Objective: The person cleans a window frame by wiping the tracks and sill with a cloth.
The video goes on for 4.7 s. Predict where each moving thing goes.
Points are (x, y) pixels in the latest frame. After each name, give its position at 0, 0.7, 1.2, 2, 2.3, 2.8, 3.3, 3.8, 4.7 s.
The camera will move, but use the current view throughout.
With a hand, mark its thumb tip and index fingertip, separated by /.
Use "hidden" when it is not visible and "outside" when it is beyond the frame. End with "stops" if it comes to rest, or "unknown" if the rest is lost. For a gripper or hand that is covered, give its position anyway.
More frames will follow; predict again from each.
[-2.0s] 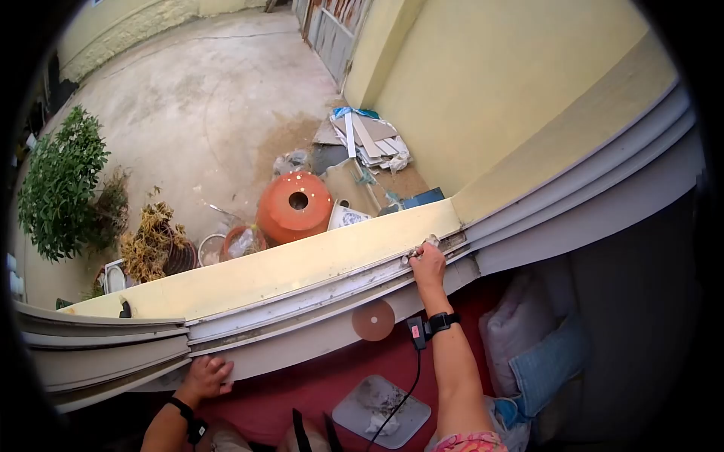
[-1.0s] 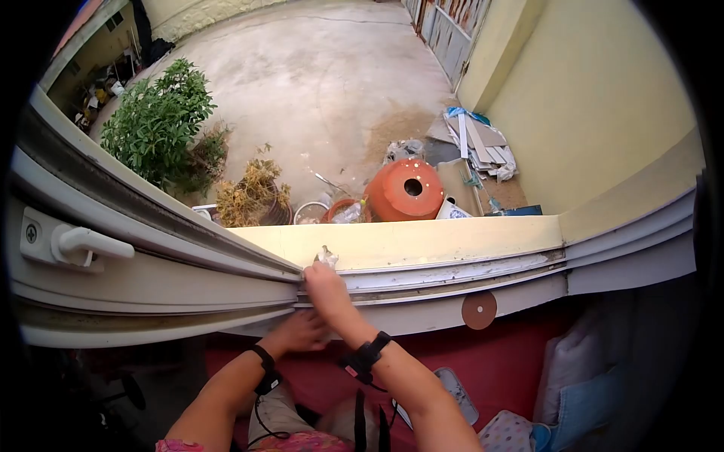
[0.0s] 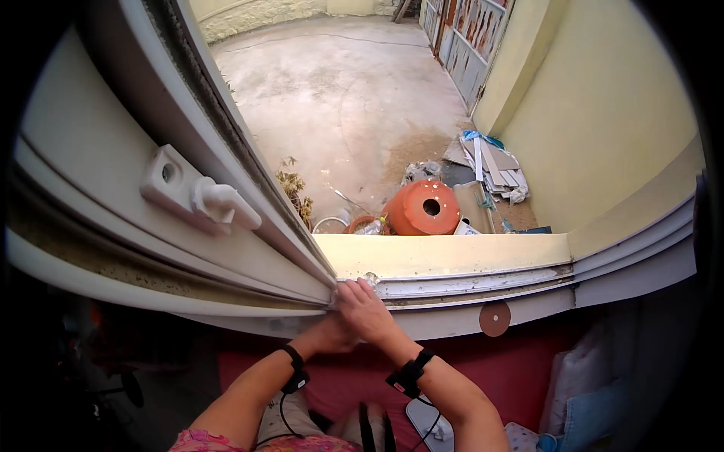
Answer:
dirty white cleaning cloth: (356, 285) (360, 292) (375, 292) (381, 296) (375, 294) (383, 295) (377, 300) (454, 292) (378, 301)
right hand: (345, 313)/(341, 303) (340, 326)/(336, 305) (365, 312)/(365, 307) (387, 308)/(385, 307) (345, 310)/(342, 308) (381, 309)/(379, 307) (345, 312)/(344, 310) (458, 301)/(459, 303) (335, 314)/(334, 308)

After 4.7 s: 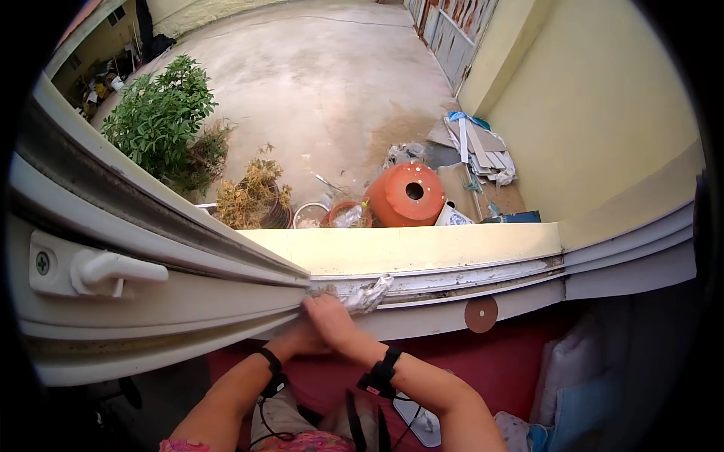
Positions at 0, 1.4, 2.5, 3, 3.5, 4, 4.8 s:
dirty white cleaning cloth: (358, 295) (463, 281) (445, 285) (458, 285) (433, 278) (402, 293) (426, 271)
left hand: (336, 346)/(343, 328) (331, 344)/(340, 327) (362, 339)/(375, 328) (472, 293)/(497, 282) (457, 279)/(472, 267) (424, 298)/(438, 295) (448, 277)/(456, 258)
right hand: (311, 315)/(309, 309) (468, 291)/(469, 284) (550, 297)/(547, 310) (552, 295)/(547, 307) stops

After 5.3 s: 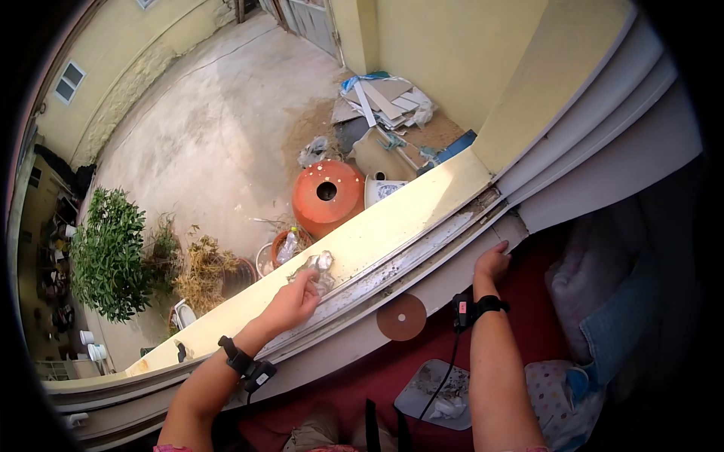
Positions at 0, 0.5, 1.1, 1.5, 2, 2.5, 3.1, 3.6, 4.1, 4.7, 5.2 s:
dirty white cleaning cloth: (316, 271) (306, 259) (325, 304) (324, 299) (367, 278) (403, 254) (463, 207) (474, 204) (458, 207) (402, 251) (373, 271)
left hand: (316, 303)/(316, 285) (301, 282)/(297, 271) (342, 345)/(342, 322) (356, 331)/(352, 322) (407, 290)/(404, 294) (442, 257)/(446, 254) (491, 213)/(493, 206) (486, 221)/(502, 207) (496, 212)/(499, 204) (425, 272)/(430, 263) (384, 297)/(392, 287)

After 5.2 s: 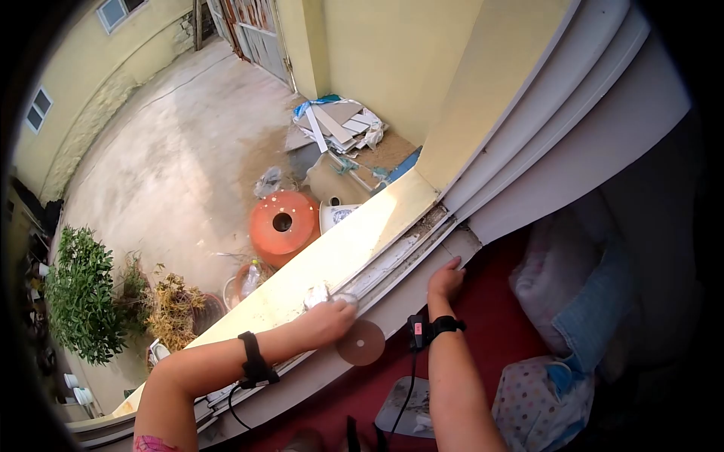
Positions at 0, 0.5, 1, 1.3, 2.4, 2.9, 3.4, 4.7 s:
dirty white cleaning cloth: (330, 299) (299, 284) (384, 218) (436, 207) (420, 215) (432, 204) (425, 212) (420, 203)
left hand: (339, 326)/(346, 316) (298, 282)/(313, 268) (383, 221)/(389, 213) (434, 213)/(433, 207) (399, 223)/(406, 204) (427, 226)/(442, 209) (413, 239)/(415, 231) (417, 211)/(420, 200)

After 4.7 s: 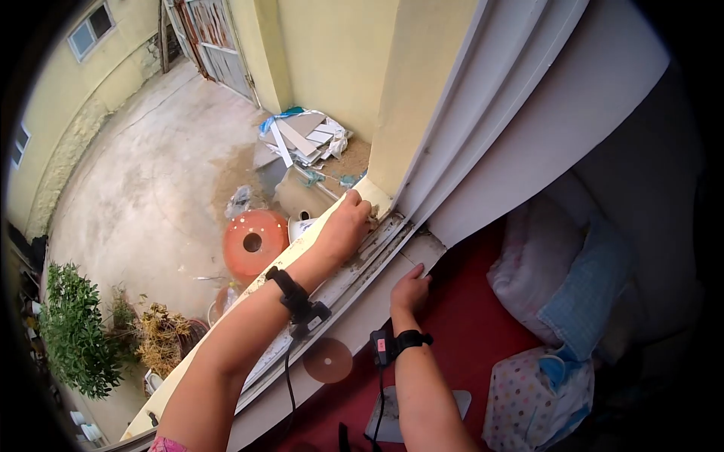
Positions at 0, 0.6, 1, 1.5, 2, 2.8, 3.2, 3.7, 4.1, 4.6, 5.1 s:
dirty white cleaning cloth: (369, 215) (376, 224) (341, 265) (301, 312) (265, 281) (259, 339) (247, 352) (167, 369) (181, 408) (207, 389) (279, 314)
left hand: (367, 223)/(368, 212) (379, 250)/(380, 246) (331, 297)/(330, 296) (290, 335)/(292, 332) (257, 293)/(264, 282) (256, 370)/(260, 360) (246, 379)/(245, 375) (172, 379)/(167, 373) (199, 419)/(198, 419) (223, 396)/(225, 396) (305, 317)/(309, 316)

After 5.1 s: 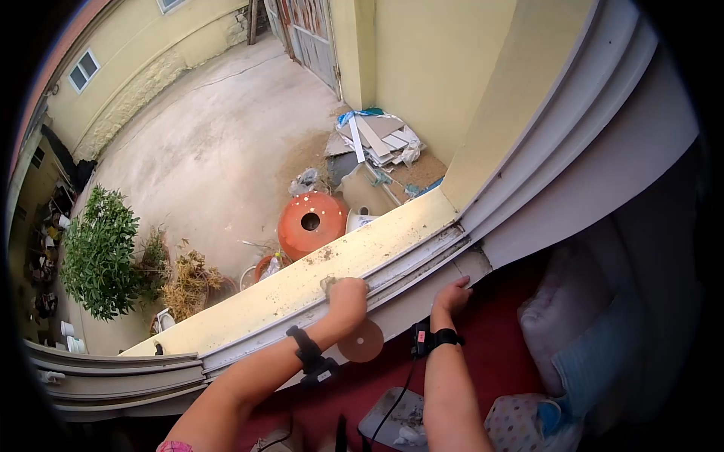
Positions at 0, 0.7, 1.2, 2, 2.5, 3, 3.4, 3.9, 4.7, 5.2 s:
dirty white cleaning cloth: (333, 286) (430, 238) (384, 269) (455, 222) (453, 222) (426, 224) (310, 209) (279, 298) (364, 273) (444, 228)
left hand: (356, 294)/(359, 295) (424, 237)/(426, 234) (363, 290)/(373, 283) (447, 243)/(460, 229) (450, 242)/(450, 238) (415, 242)/(415, 238) (301, 202)/(304, 197) (266, 317)/(265, 309) (344, 303)/(362, 291) (430, 253)/(442, 240)

